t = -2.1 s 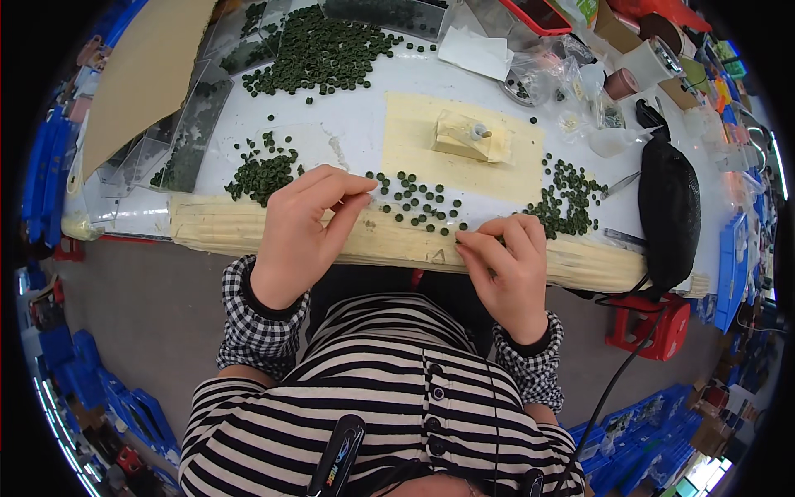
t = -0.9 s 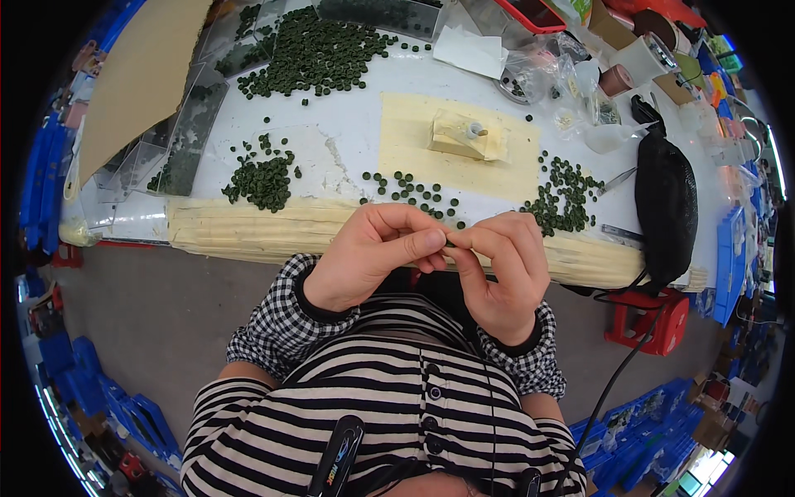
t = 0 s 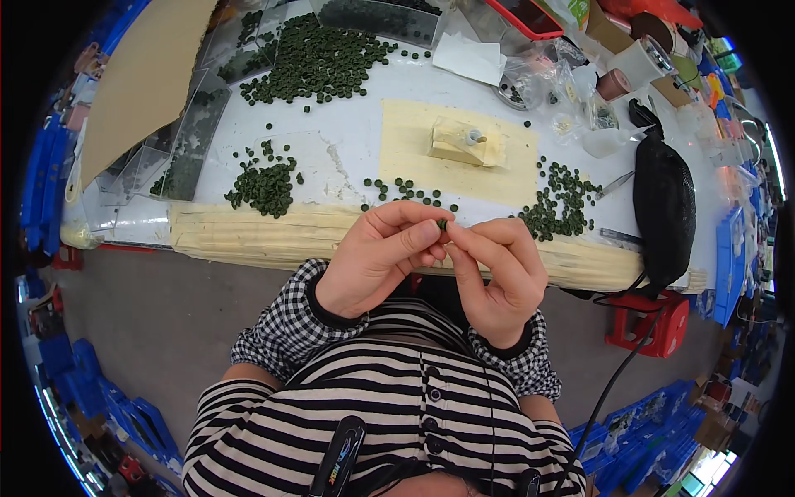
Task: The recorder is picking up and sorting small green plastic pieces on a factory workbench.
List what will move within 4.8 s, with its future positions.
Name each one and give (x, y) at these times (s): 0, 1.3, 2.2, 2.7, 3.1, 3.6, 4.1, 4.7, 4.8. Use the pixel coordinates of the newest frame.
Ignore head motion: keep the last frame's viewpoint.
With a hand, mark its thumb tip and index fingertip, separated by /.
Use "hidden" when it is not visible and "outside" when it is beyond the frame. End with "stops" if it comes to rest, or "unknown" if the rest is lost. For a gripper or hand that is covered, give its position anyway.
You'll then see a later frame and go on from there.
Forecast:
needle applicator with tan handle: (479, 138) (479, 138) (479, 138) (480, 137) (481, 192) (475, 198) stops
small round green plastic piece: (442, 224) (447, 230) (446, 223) (419, 194) (429, 206) stops
left hand: (422, 228)/(444, 215) (432, 243)/(442, 221) (430, 232)/(440, 212) (396, 197)/(421, 186) (405, 206)/(431, 195) stops
right hand: (452, 244)/(455, 225) (448, 255)/(449, 229) (457, 244)/(459, 218) (487, 147)/(495, 132) (480, 193)/(484, 178) (472, 199)/(472, 185) stops

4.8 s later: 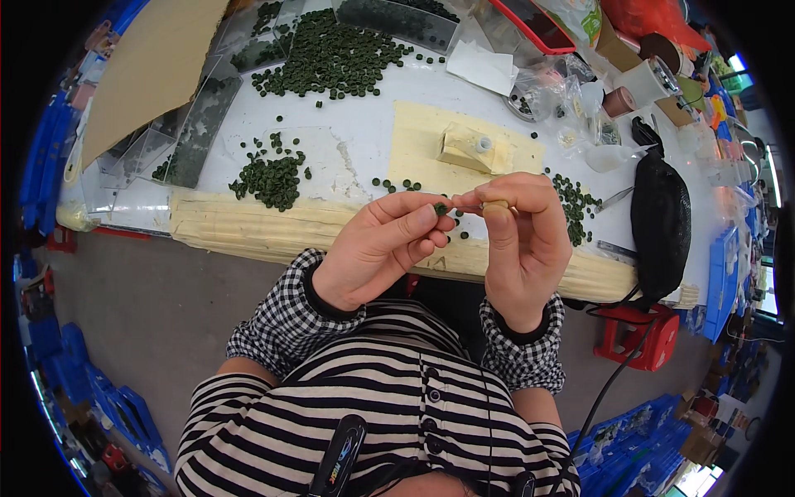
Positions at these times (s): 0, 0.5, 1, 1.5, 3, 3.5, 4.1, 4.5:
needle applicator with tan handle: (486, 205) (500, 139) (481, 145) stops
translucent glue squeeze bottle: (605, 158) (605, 158) (605, 158) (605, 158) (605, 158) (608, 139) (581, 172) (577, 155)
small round green plastic piece: (440, 209) (430, 199) (440, 202) (439, 209) (373, 138) stops
left hand: (417, 207)/(441, 199) (419, 210)/(427, 187) (425, 215)/(432, 192) (425, 217)/(436, 197) (366, 180)/(368, 168) (364, 180)/(366, 164) (369, 201)/(372, 178) (360, 194)/(371, 176)
right hand: (482, 206)/(484, 194) (502, 148)/(508, 136) (450, 236)/(450, 202) (442, 242)/(443, 208) (611, 159)/(629, 148) (592, 137)/(607, 134) (565, 184)/(574, 158) (581, 169)/(576, 141)

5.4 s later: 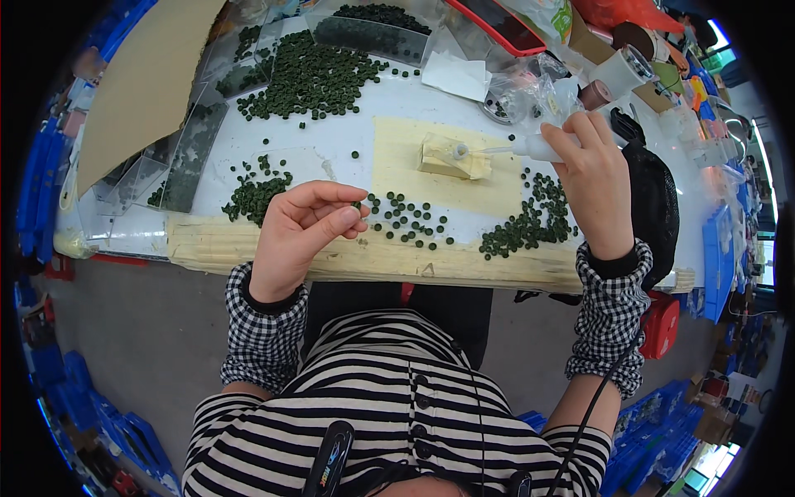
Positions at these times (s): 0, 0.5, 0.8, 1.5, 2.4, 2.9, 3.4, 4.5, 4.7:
needle applicator with tan handle: (457, 153) (457, 153) (457, 153) (473, 175) (462, 200) (448, 214) (483, 191) (454, 153) (454, 153)
translucent glue squeeze bottle: (544, 148) (591, 144) (584, 150) (575, 148) stops
small round green plastic piece: (356, 206) (364, 205) (390, 217) (404, 214) (407, 220) (412, 231) (412, 229) (412, 216) (414, 221)
left hand: (348, 211)/(359, 194) (356, 213)/(363, 189) (380, 228)/(382, 203) (388, 221)/(400, 201) (385, 210)/(412, 211) (390, 221)/(414, 222) (394, 224)/(415, 219) (399, 232)/(400, 207) (402, 234)/(407, 211)
right hand: (560, 157)/(556, 137) (577, 147)/(585, 133) (576, 155)/(589, 135) (479, 186)/(482, 172) (462, 197)/(467, 186) (452, 204)/(450, 200) (486, 182)/(484, 181) (437, 225)/(437, 199) (424, 245)/(420, 214)

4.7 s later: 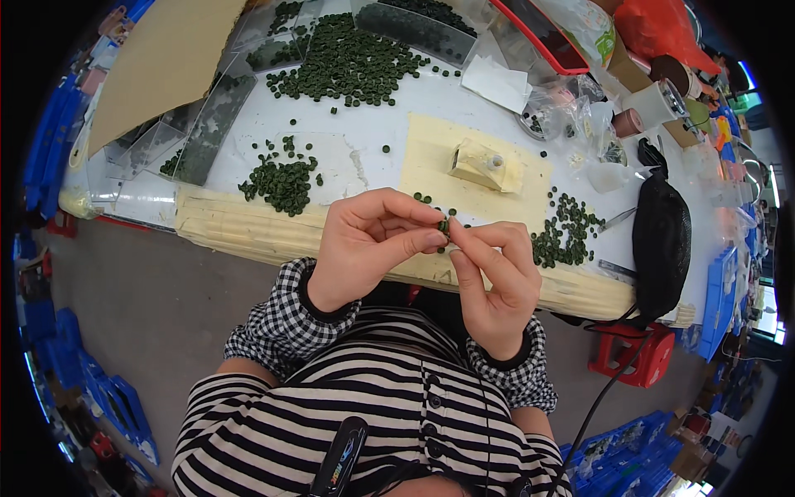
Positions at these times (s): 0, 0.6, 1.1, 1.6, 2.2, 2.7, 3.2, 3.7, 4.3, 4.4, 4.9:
small round green plastic piece: (443, 227) (449, 232) (448, 234) (448, 236) (447, 240) (451, 239) (450, 240) (453, 242) stops
left hand: (429, 239)/(436, 216) (432, 241)/(446, 223) (429, 242)/(442, 222) (432, 243)/(444, 227) (431, 246)/(446, 228) (432, 244)/(449, 228) (432, 245)/(449, 229) (437, 247)/(449, 227) (436, 246)/(454, 226) stops
right hand: (449, 252)/(452, 222) (451, 256)/(453, 227) (450, 259)/(452, 231) (449, 263)/(448, 237) (446, 266)/(447, 239) (449, 266)/(451, 238) (448, 269)/(450, 240) (459, 270)/(458, 240) stops

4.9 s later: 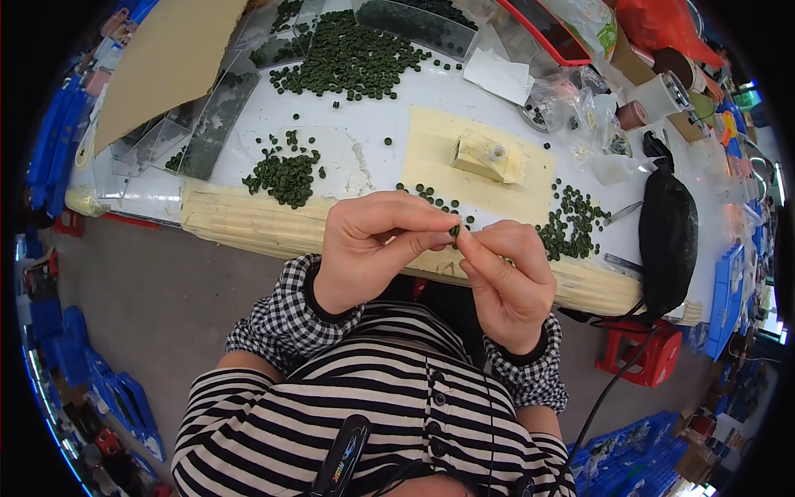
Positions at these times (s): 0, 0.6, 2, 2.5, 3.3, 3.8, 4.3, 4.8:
needle applicator with tan handle: (493, 154) (493, 154) (496, 150) (499, 206) (476, 211) (505, 147) (507, 155) (507, 155)
small round green plastic piece: (455, 231) (456, 231) (385, 152) stops
small round green plastic piece: hidden hidden (419, 190) (431, 209) (438, 221) (436, 206) (449, 215) (460, 219)
left hand: (434, 237)/(455, 221) (436, 238)/(456, 219) (399, 192)/(423, 175) (410, 196)/(441, 208) (418, 201)/(442, 217) (423, 212)/(435, 193) (434, 227)/(442, 203) (444, 231)/(460, 208)
right hand: (458, 260)/(457, 230) (457, 260)/(459, 230) (500, 160)/(508, 145) (501, 202)/(511, 191) (481, 203)/(482, 197) (512, 148)/(524, 147) (460, 243)/(461, 213) (465, 247)/(469, 218)

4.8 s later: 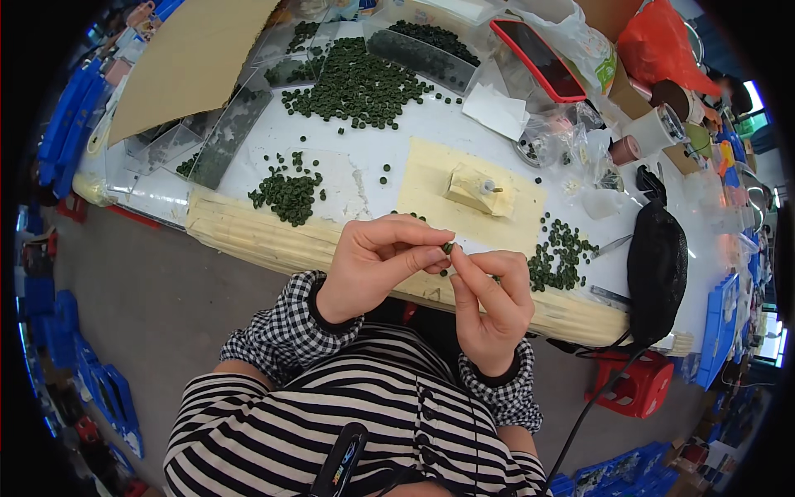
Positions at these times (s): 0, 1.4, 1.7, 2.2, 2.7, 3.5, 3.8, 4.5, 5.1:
small round green plastic piece: (447, 247) (449, 265) (449, 267) (447, 277) (447, 286) (419, 226) (383, 185) (380, 175) (380, 175)
small round green plastic piece: hidden hidden hidden hidden hidden hidden hidden (394, 204) (419, 222)
left hand: (432, 258)/(448, 237) (433, 270)/(446, 252) (432, 273)/(445, 254) (430, 279)/(445, 264) (430, 289)/(445, 269) (407, 234)/(413, 225) (372, 188)/(375, 180) (384, 211)/(393, 197) (401, 219)/(427, 209)
right hand: (451, 274)/(455, 247) (452, 290)/(455, 262) (454, 291)/(454, 265) (448, 301)/(449, 275) (447, 304)/(452, 281) (469, 271)/(473, 247) (468, 268)/(471, 246) (500, 236)/(505, 214) (517, 204)/(526, 193)

